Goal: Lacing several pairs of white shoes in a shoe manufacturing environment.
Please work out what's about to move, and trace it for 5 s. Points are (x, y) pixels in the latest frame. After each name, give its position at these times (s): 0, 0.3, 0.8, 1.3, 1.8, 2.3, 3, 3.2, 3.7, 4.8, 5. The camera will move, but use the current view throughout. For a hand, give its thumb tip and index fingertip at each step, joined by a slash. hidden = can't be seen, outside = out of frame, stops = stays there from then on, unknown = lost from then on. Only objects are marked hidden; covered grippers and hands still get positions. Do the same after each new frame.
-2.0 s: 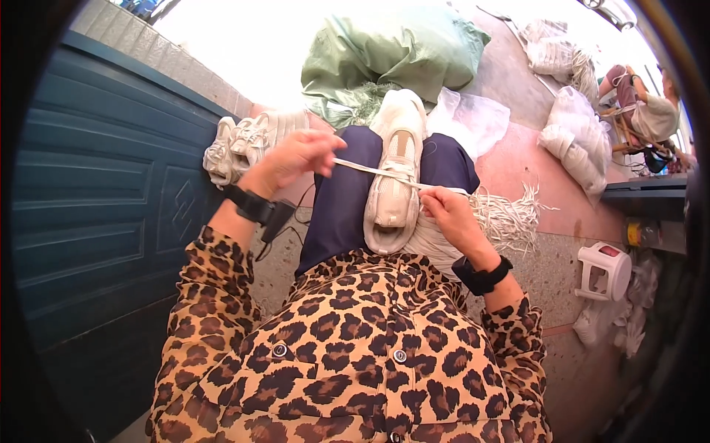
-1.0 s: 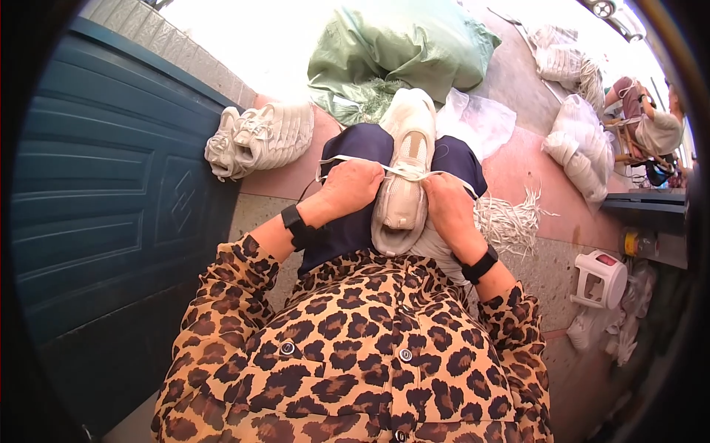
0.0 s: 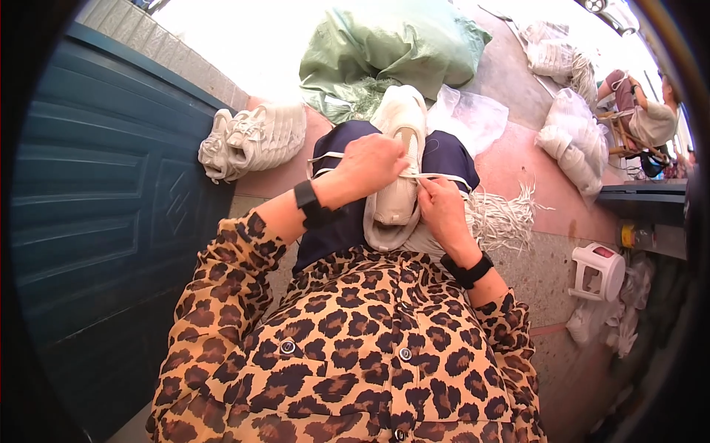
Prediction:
white shoelace: (410, 174) (414, 164) (415, 175) (403, 173) (390, 164) (394, 160) (429, 178) (449, 184) (447, 173) (402, 175) (394, 178)
white shoe upper: (397, 183) (398, 181) (397, 181) (397, 178) (394, 177) (393, 169) (396, 172) (398, 171) stops
left hand: (400, 165)/(394, 160) (406, 159)/(397, 157) (417, 162)/(403, 157) (382, 143)/(377, 141) (365, 167)/(365, 166) (364, 164)/(363, 163) (375, 168)/(372, 163) (400, 176)/(402, 163) (266, 74)/(269, 86) (384, 127)/(386, 123) (367, 174)/(370, 169)
right hand: (421, 189)/(421, 184) (418, 190)/(416, 181) (457, 175)/(454, 163) (648, 155)/(641, 158) (388, 180)/(391, 181) (376, 179)/(376, 176) unknown

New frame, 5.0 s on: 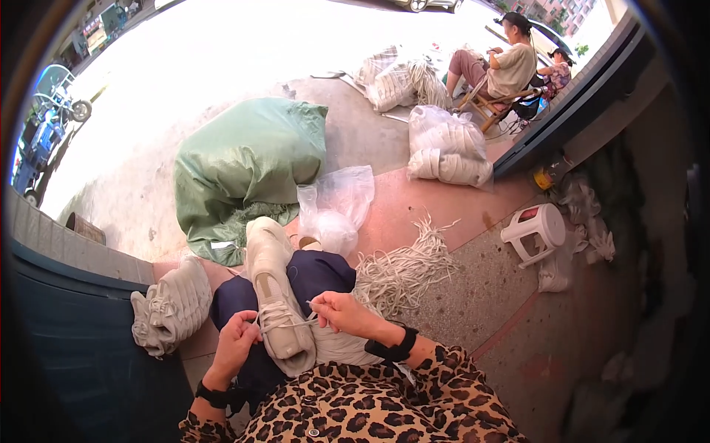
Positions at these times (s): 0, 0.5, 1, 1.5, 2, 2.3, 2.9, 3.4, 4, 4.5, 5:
left hand: (255, 324)/(257, 317) (248, 332)/(248, 327) (256, 324)/(256, 322) (263, 322)/(261, 321) (264, 335)/(257, 323) (269, 331)/(264, 320) (266, 305)/(261, 305) (278, 296)/(269, 294) (262, 307)/(260, 298) (250, 315)/(252, 305) (244, 306)/(246, 299)
right hand: (314, 305)/(311, 307) (307, 322)/(306, 319) (312, 318)/(313, 315) (307, 313)/(304, 310) (302, 324)/(311, 315) (305, 323)/(307, 314) (298, 323)/(294, 316) (290, 349)/(286, 345) (471, 220)/(471, 231) (278, 331)/(283, 325) (277, 327)/(280, 328)

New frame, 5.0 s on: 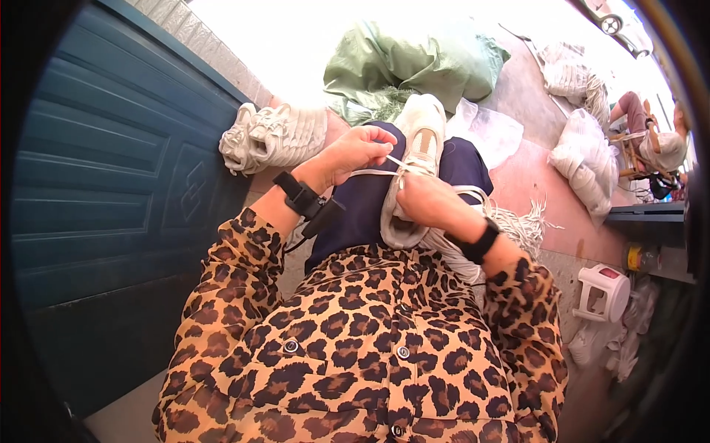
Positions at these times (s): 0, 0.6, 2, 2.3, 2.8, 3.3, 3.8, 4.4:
white shoelace: (415, 167) (419, 172) (417, 177) (428, 174) (450, 177) (443, 174) (423, 174) (425, 175)
white shoe upper: (415, 177) (415, 178) (431, 177) (431, 177) (426, 183) (423, 182) stops
left hand: (391, 149)/(394, 145) (399, 159)/(399, 160) (178, 86)/(187, 85) (206, 102)/(216, 106) (401, 184)/(398, 182) (401, 185)/(394, 185) (405, 186)/(400, 187) (413, 181)/(418, 167)

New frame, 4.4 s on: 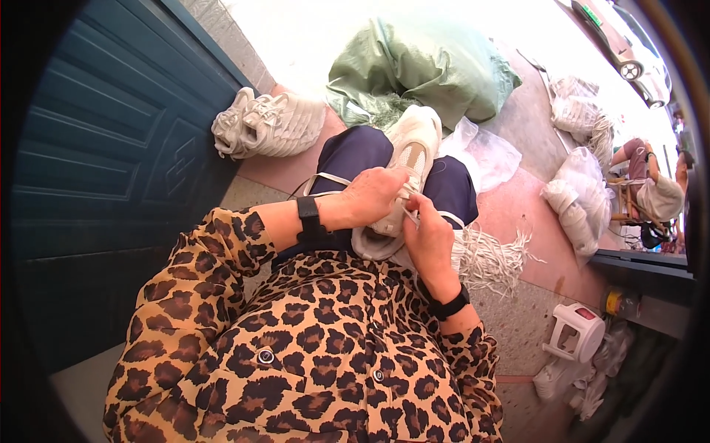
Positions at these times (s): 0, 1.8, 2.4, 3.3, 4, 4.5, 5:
white shoelace: (408, 188) (398, 183) stops
left hand: (395, 193)/(402, 178) (379, 215)/(388, 209) (365, 171)/(376, 154) (275, 137)/(277, 135) (209, 66)/(209, 72) (361, 197)/(366, 194) (366, 187)/(366, 186)
right hand: (409, 217)/(413, 200) (412, 202)/(412, 202) (403, 212)/(397, 201) (538, 256)/(530, 252) (485, 235)/(478, 234) (423, 218)/(425, 215) (420, 213)/(419, 209)

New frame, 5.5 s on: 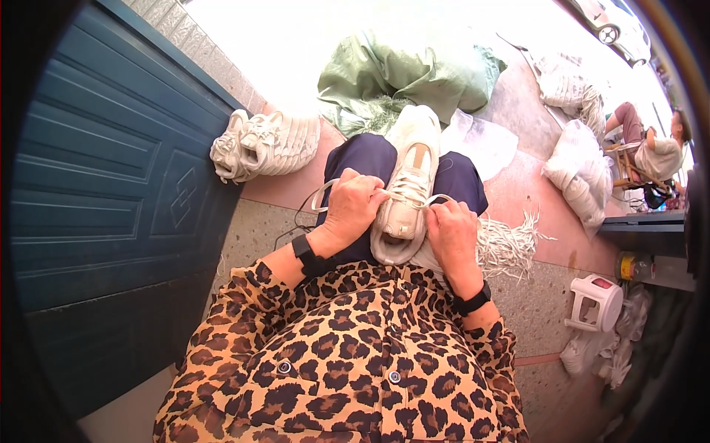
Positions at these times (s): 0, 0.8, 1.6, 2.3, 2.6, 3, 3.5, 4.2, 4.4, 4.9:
white shoelace: (408, 192) (423, 200) (421, 203) (408, 183) (409, 184) (416, 201) (414, 192) (407, 189) stops
left hand: (386, 197)/(382, 193) (437, 191)/(445, 172) (430, 185)/(436, 178) (386, 191)/(392, 173) (387, 186)/(388, 166) (410, 185)/(410, 171) (273, 54)/(277, 60) (372, 199)/(370, 200) (372, 200)/(369, 200) (384, 207)/(378, 199)

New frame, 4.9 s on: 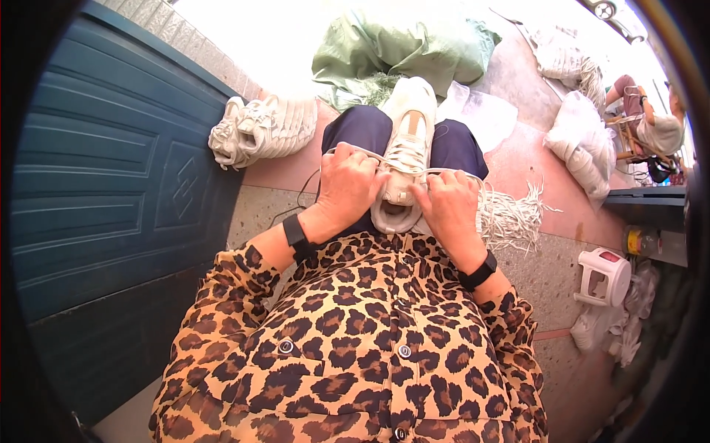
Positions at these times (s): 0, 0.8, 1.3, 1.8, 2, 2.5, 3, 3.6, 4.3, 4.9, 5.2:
left hand: (381, 177)/(375, 169) (398, 149)/(394, 150) (390, 143)/(391, 135) (366, 160)/(374, 149) (367, 153)/(375, 144) (401, 161)/(408, 150) (305, 55)/(317, 60) (366, 176)/(364, 179) (382, 177)/(375, 173) (370, 182)/(379, 173) (374, 186)/(379, 175)
right hand: (422, 187)/(430, 181) (424, 190)/(419, 179) (585, 115)/(570, 107) (389, 181)/(396, 176) (386, 181)/(392, 175) (609, 109)/(605, 137) (546, 126)/(536, 132) (427, 195)/(427, 193) (426, 192)/(428, 187) (428, 197)/(424, 193) (431, 197)/(426, 191)

